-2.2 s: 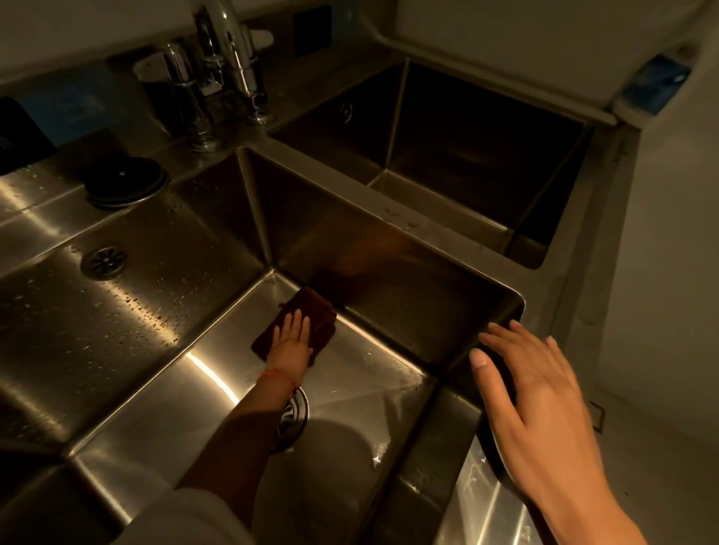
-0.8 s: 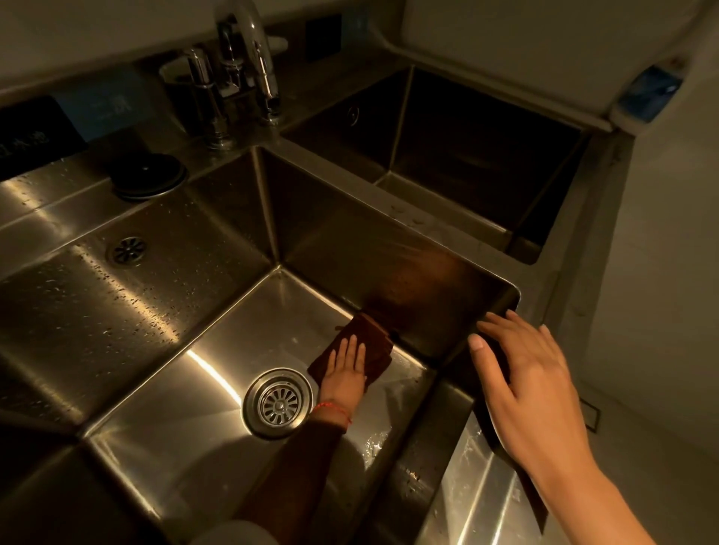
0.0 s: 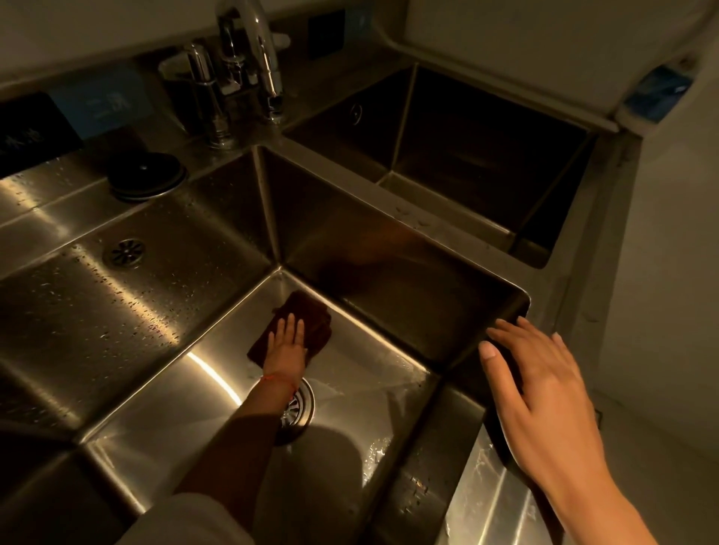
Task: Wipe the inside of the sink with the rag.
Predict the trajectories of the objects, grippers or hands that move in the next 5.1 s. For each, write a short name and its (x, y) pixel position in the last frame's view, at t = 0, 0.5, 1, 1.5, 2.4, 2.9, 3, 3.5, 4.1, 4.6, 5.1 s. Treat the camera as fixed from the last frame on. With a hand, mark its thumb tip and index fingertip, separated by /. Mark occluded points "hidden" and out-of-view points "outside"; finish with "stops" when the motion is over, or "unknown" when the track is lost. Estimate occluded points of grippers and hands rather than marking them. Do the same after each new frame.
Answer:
dark red-brown rag: (293, 328) (348, 350) (374, 368) (373, 368) (370, 373) (374, 372) (378, 375) (376, 380) (366, 400) (359, 411) (347, 434)
left hand: (303, 344)/(298, 315) (355, 369)/(356, 336) (380, 388)/(382, 354) (376, 386)/(382, 354) (360, 394)/(380, 357) (368, 386)/(386, 355) (369, 389)/(392, 360) (357, 394)/(391, 368) (343, 416)/(380, 387) (335, 425)/(374, 396) (322, 454)/(361, 419)
right hand: (483, 345)/(477, 326) (482, 346)/(477, 326) (484, 346)/(476, 326) (492, 339)/(486, 320) (510, 319)/(507, 300) (507, 318)/(505, 298) (508, 319)/(505, 299) (507, 323)/(501, 306) (510, 324)/(507, 310) (503, 357)/(497, 336) (483, 379)/(479, 354)

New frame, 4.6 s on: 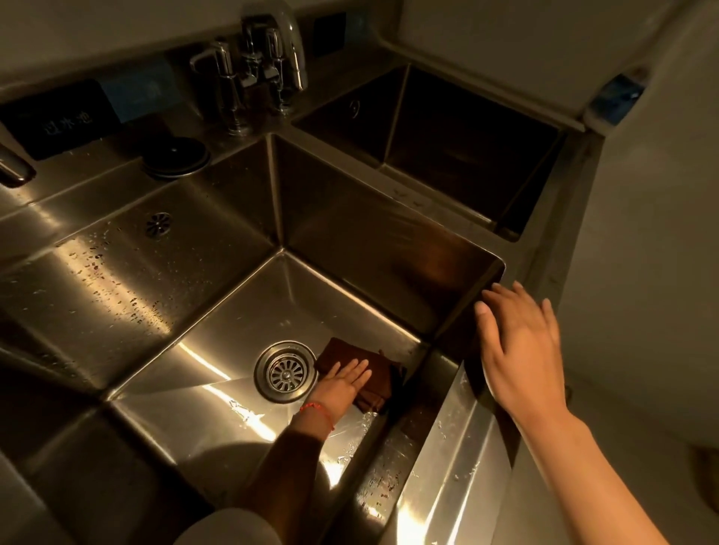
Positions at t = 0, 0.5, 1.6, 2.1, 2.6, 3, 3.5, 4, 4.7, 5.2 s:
dark red-brown rag: (358, 373) (347, 392) (349, 392) (338, 410) (328, 420) (311, 418) (310, 418) (298, 421) (275, 425) (275, 428)
left hand: (337, 385)/(371, 360) (326, 410)/(360, 380) (325, 409)/(362, 380) (317, 429)/(352, 397) (326, 425)/(335, 386) (337, 480)/(330, 425) (326, 499)/(328, 444) (334, 509)/(325, 436) (289, 419)/(284, 413) (286, 417)/(275, 390)
right hand: (482, 300)/(478, 289) (467, 318)/(463, 304) (462, 320)/(458, 306) stops

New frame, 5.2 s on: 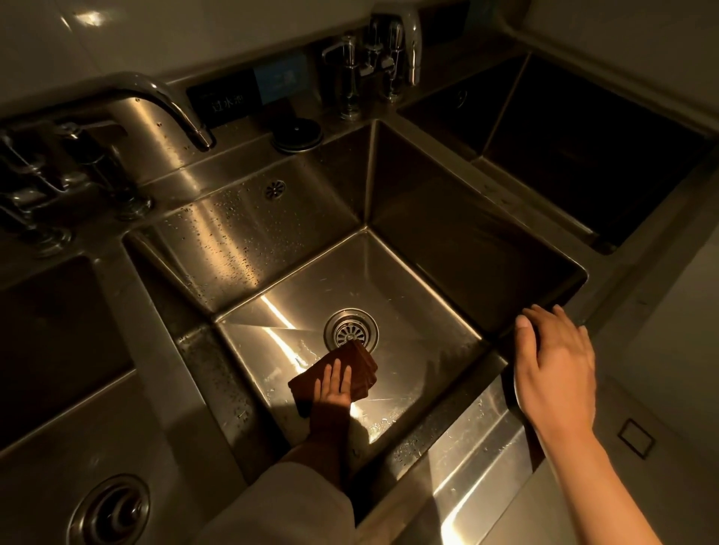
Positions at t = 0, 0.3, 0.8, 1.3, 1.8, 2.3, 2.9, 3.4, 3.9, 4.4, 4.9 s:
dark red-brown rag: (334, 376) (322, 374) (310, 369) (309, 370) (288, 355) (301, 372) (310, 376) (306, 366) (297, 348) (296, 347) (290, 327)
left hand: (345, 370)/(339, 346) (333, 386)/(332, 355) (317, 381)/(321, 349) (319, 386)/(321, 352) (297, 367)/(299, 336) (317, 384)/(315, 356) (342, 377)/(319, 360) (324, 359)/(319, 372) (308, 357)/(309, 327) (310, 353)/(308, 327) (296, 333)/(304, 308)

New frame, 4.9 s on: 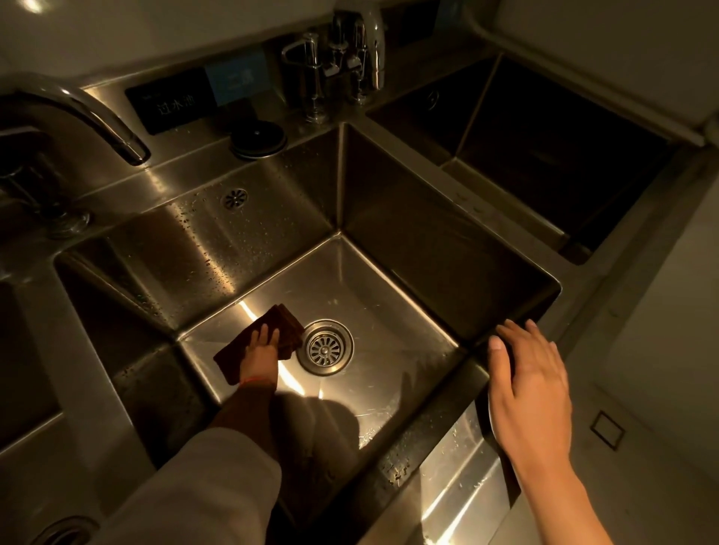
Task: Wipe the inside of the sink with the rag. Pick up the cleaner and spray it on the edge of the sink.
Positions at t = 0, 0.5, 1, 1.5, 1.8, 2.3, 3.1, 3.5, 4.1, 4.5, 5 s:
dark red-brown rag: (259, 343) (260, 344) (291, 333) (322, 313) (337, 319) (380, 339) outside outside outside outside outside
left hand: (267, 349)/(274, 321) (266, 347)/(272, 323) (292, 349)/(303, 310) (304, 316)/(339, 278) (319, 324)/(358, 277) (368, 352)/(436, 298) (651, 445)/outside outside outside outside outside
right hand: (495, 339)/(492, 324) (494, 337)/(493, 323) (483, 349)/(486, 332) (428, 354)/(438, 323) (391, 367)/(415, 322) (414, 404)/(433, 322) outside outside outside outside outside

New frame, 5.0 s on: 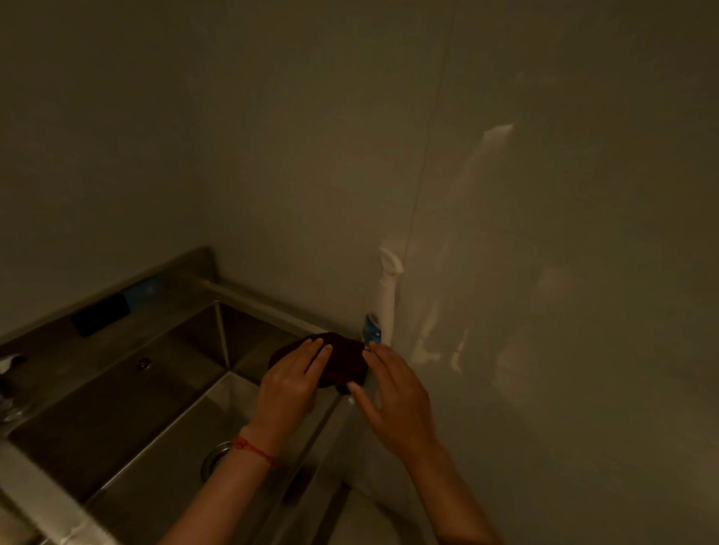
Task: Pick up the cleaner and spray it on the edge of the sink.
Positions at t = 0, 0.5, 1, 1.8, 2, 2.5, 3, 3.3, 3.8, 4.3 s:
dark red-brown rag: (322, 362) (349, 320) (339, 296) (335, 267) (334, 265) (329, 268) (330, 272) (329, 274) (324, 275) (311, 272)
white spray cleaner bottle with blue label: (383, 308) (383, 308) (383, 308) (380, 324) (381, 324) (382, 326) (377, 327) (374, 325) (369, 323) (360, 325)
left hand: (308, 376)/(324, 353) (343, 328)/(348, 313) (331, 302)/(339, 291) (333, 257)/(342, 262) (332, 255)/(343, 261) (327, 255)/(340, 267) (325, 258)/(339, 272) (324, 260)/(337, 274) (316, 263)/(331, 274) (307, 259)/(318, 270)
right hand: (353, 374)/(365, 352) (388, 320)/(395, 298) (378, 284)/(383, 272) (379, 278)/(383, 256) (380, 278)/(383, 256) (389, 278)/(386, 254) (386, 282)/(381, 255) (384, 263)/(376, 255) (371, 257)/(367, 257) (365, 259)/(359, 255)

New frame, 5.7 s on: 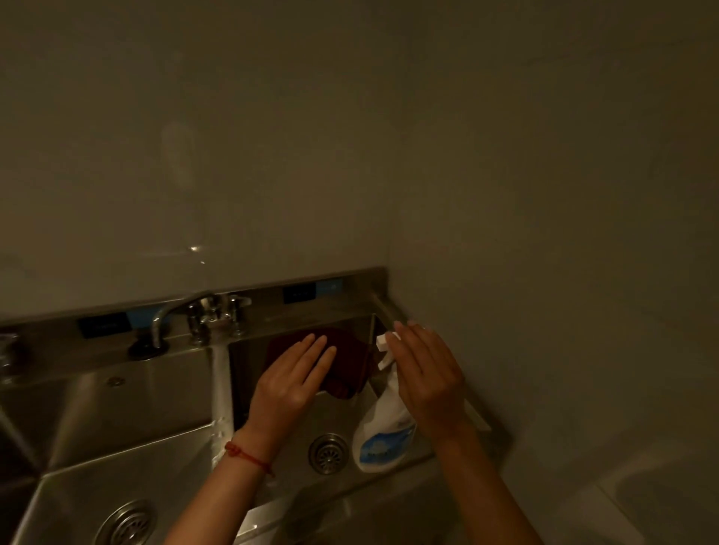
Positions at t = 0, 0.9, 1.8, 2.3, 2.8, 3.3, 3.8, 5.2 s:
dark red-brown rag: (320, 362) outside outside outside hidden hidden hidden outside
white spray cleaner bottle with blue label: (389, 418) (70, 472) outside outside outside hidden hidden outside
left hand: (321, 360)/(328, 347) outside/(9, 401) outside outside unknown
right hand: (405, 343)/(395, 328) (82, 374)/(87, 356) outside outside unknown

